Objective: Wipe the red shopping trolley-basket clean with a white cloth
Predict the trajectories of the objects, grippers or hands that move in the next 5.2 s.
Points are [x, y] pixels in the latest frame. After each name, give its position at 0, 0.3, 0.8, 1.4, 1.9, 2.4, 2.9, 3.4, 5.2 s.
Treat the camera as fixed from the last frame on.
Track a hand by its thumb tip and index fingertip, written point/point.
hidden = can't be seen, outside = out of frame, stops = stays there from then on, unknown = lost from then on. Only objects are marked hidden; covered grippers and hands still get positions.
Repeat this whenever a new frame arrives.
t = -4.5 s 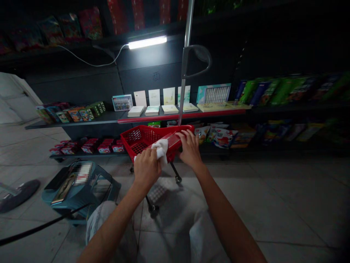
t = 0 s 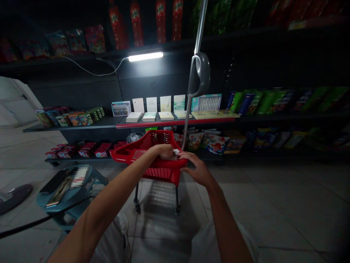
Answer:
white cloth: [175, 153] [170, 149] [156, 148] [155, 155] [138, 154] [130, 151] [128, 150] [129, 148] hidden
left hand: [174, 158]/[171, 160] [162, 149]/[165, 150] [152, 157]/[158, 148] [151, 172]/[159, 158] [139, 173]/[144, 158] [129, 167]/[134, 154] [127, 165]/[132, 154] [127, 163]/[132, 151] unknown
right hand: [179, 169]/[179, 160] [179, 168]/[179, 160] [175, 166]/[175, 161] [168, 168]/[167, 166] [150, 173]/[154, 171] [161, 171]/[157, 166] [158, 163]/[161, 163] [157, 160]/[160, 159] [146, 163]/[143, 152]

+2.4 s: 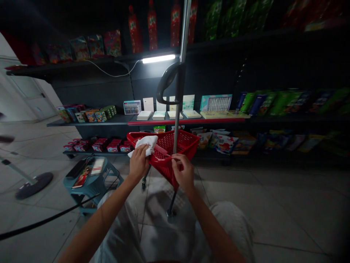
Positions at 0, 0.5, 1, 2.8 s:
right hand: [174, 159]/[171, 156] [170, 155]/[172, 156] [169, 152]/[170, 152] [158, 155]/[155, 146]

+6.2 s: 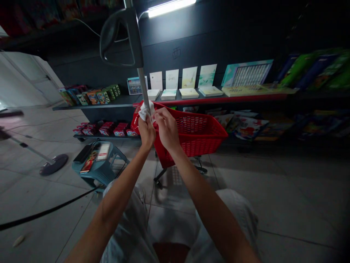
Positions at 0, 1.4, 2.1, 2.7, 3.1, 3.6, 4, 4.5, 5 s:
red shopping trolley-basket: [183, 135] [182, 134] [179, 133] [173, 132] [165, 132] [163, 133] [166, 132] stops
white cloth: [145, 110] [141, 93] [149, 112] [156, 128] [153, 132] [149, 132] [156, 134] [161, 134] [178, 137]
left hand: [148, 115]/[150, 114] [146, 103]/[142, 92] [153, 129]/[156, 115] [162, 137]/[164, 128] [160, 137]/[161, 130] [157, 137]/[159, 130] [164, 137]/[165, 131] [170, 138]/[171, 133] [187, 139]/[186, 137]
right hand: [154, 115]/[149, 121] [150, 126]/[146, 124] [197, 138]/[194, 134] [183, 143]/[181, 135] [186, 142]/[180, 133] [196, 142]/[194, 139] [198, 144]/[198, 138] stops

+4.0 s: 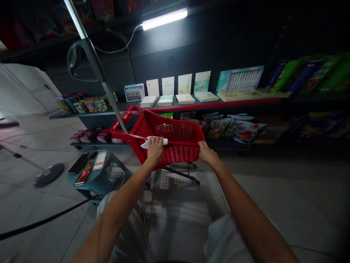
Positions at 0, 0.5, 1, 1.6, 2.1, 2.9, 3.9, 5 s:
white cloth: [154, 141] [159, 141] [176, 144] [193, 145] [175, 144] [170, 142] [167, 139] [158, 139]
left hand: [162, 145]/[163, 139] [168, 145]/[168, 140] [185, 146]/[185, 143] [202, 148]/[202, 144] [178, 148]/[180, 145] [177, 146]/[178, 138] [166, 151]/[173, 140] [166, 151]/[157, 140]
right hand: [197, 151]/[197, 145] [201, 150]/[200, 145] [198, 151]/[199, 145] [205, 151]/[203, 144] [208, 150]/[204, 146] [206, 149]/[205, 149] [206, 146]/[206, 148] [204, 145]/[203, 147]

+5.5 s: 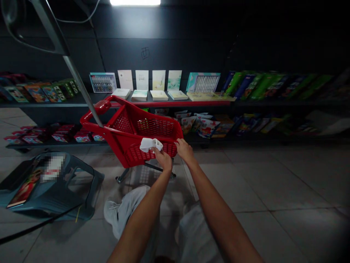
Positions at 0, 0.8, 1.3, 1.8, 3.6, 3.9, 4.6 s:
white cloth: [150, 145] [151, 146] [110, 151] [137, 150] [163, 155] [139, 157] [140, 141]
left hand: [164, 152]/[154, 145] [146, 156]/[147, 144] [105, 161]/[101, 156] [144, 154]/[141, 148] [169, 156]/[168, 151] [144, 155]/[142, 148] [142, 150]/[145, 141]

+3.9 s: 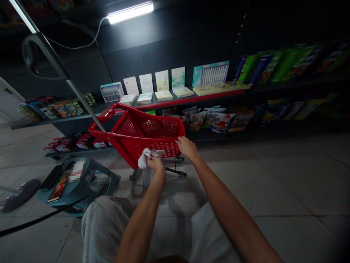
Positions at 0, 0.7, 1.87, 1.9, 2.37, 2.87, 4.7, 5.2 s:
white cloth: [147, 157] [146, 142] [157, 148] [157, 148] [154, 148] [143, 152] [129, 154] [136, 161]
left hand: [152, 155]/[150, 149] [149, 150]/[151, 142] [159, 151]/[161, 151] [159, 151]/[161, 151] [156, 151]/[156, 152] [145, 155]/[145, 158] [135, 163]/[137, 166] [144, 169]/[147, 164]
right hand: [176, 141]/[177, 142] [175, 143]/[176, 143] [172, 152]/[175, 155] [171, 152]/[175, 155] [167, 154]/[174, 157] [153, 164]/[160, 162] [142, 168]/[153, 165] [153, 168]/[153, 162]

